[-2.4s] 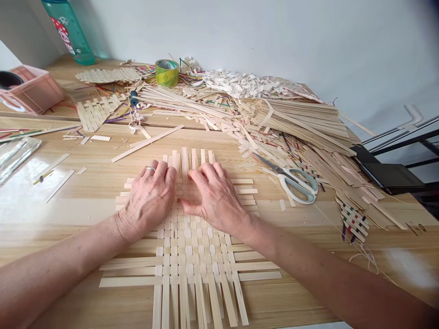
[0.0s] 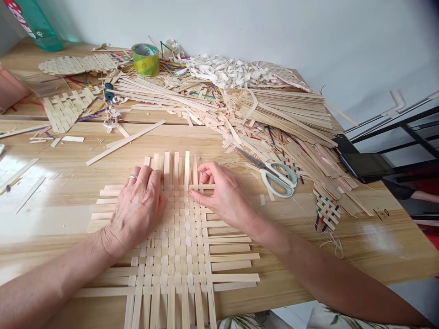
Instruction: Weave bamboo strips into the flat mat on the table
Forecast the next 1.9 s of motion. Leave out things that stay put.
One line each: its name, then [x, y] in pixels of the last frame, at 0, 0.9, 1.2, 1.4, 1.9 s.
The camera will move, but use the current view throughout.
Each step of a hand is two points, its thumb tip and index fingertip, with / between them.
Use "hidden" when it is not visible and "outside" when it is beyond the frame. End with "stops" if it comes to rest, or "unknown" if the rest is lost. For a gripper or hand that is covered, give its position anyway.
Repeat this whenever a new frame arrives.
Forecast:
woven bamboo mat: [172, 238] [164, 231] [160, 232] stops
left hand: [156, 192]/[162, 181] [129, 167]/[135, 155] [137, 165]/[140, 157] [138, 165]/[144, 161] [142, 162]/[152, 154]
right hand: [192, 191]/[198, 175] [191, 176]/[185, 168] [187, 170]/[183, 164] unknown

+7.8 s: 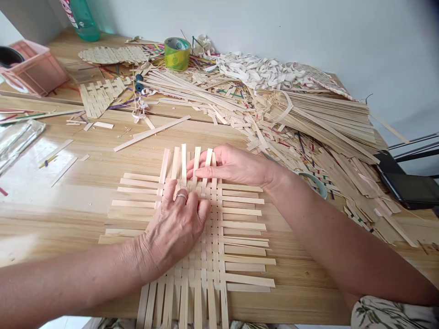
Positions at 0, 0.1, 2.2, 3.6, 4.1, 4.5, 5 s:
woven bamboo mat: [187, 228] [189, 230] hidden [192, 194] [196, 175] [196, 169] [196, 200]
left hand: [187, 210]/[195, 214] [188, 210]/[194, 215] [182, 185]/[173, 174] [155, 158]/[147, 164] [157, 152]/[154, 154] [160, 147]/[149, 154] [163, 249]/[153, 254]

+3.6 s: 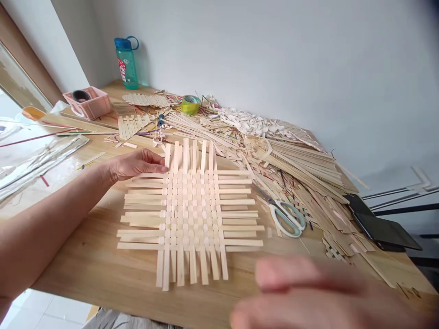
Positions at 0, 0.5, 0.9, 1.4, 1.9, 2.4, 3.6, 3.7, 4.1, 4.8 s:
woven bamboo mat: [191, 207] [197, 191] [197, 186] [195, 210] stops
left hand: [169, 171]/[161, 175] [171, 167]/[167, 168] [174, 163]/[164, 168] [166, 239]/[155, 247] [179, 184]/[182, 185] [171, 184]/[173, 186] [168, 186]/[172, 187] [168, 186]/[172, 187] [167, 186]/[173, 188] [170, 182]/[172, 185]

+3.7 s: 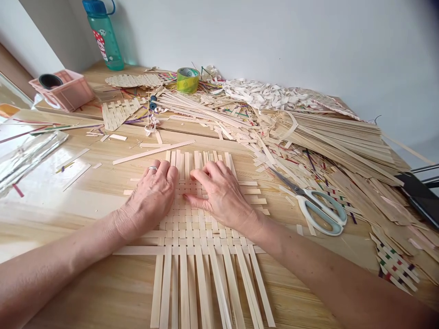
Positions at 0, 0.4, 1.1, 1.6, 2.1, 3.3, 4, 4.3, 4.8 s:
woven bamboo mat: [200, 213] [200, 213] [200, 213] [201, 215] [202, 216] [201, 217] [204, 219] [204, 223] [204, 223]
left hand: [166, 184]/[172, 184] [165, 184]/[172, 185] [167, 179]/[170, 182] [178, 172]/[172, 179] [177, 173]/[171, 180] [169, 170]/[167, 171] [160, 195]/[156, 193] [158, 199]/[157, 199] [161, 199]/[155, 200]
right hand: [185, 194]/[192, 181] [183, 195]/[192, 181] [181, 196]/[190, 177] [184, 197]/[191, 184] [184, 198]/[191, 185] [185, 199]/[191, 180] [188, 193]/[192, 189] [199, 181]/[195, 186] [219, 153]/[215, 160]

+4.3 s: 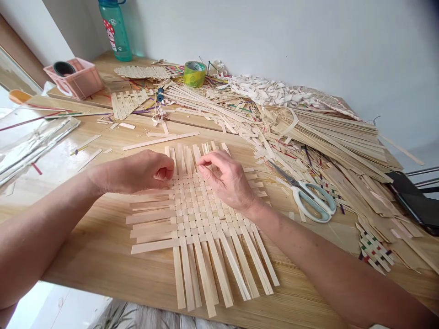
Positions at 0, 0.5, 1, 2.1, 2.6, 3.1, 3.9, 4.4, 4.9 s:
woven bamboo mat: [206, 203] [207, 202] [204, 202] [245, 272] [224, 247] [201, 254] [185, 248] [182, 247] [195, 223]
left hand: [165, 182]/[164, 183] [168, 182]/[162, 183] [165, 185]/[157, 181] [162, 205]/[170, 191] unknown
right hand: [203, 166]/[200, 171] [224, 141]/[219, 148] [258, 117]/[251, 131] [314, 328]/[297, 299] [291, 318]/[266, 273] [264, 305]/[251, 264] [251, 280]/[247, 249] [281, 238]/[307, 186] [247, 202]/[251, 194]

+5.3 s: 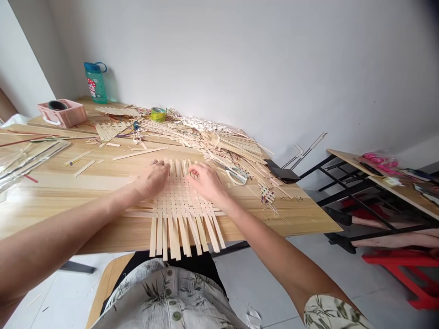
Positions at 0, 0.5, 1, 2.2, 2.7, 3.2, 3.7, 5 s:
woven bamboo mat: [179, 195] [180, 196] [180, 196] [180, 196] [183, 199] [174, 186] [179, 186] [179, 186]
left hand: [163, 174]/[166, 176] [169, 175]/[171, 175] [170, 176]/[171, 175] [167, 171]/[165, 168] [154, 183]/[149, 180] [157, 160]/[149, 158] [170, 175]/[173, 170] [166, 177]/[174, 176]
right hand: [189, 176]/[189, 176] [189, 178]/[182, 179] [188, 178]/[181, 178] [193, 173]/[185, 172] [205, 180]/[204, 182] [205, 172]/[205, 174] [213, 160]/[212, 161] [229, 138]/[223, 140]

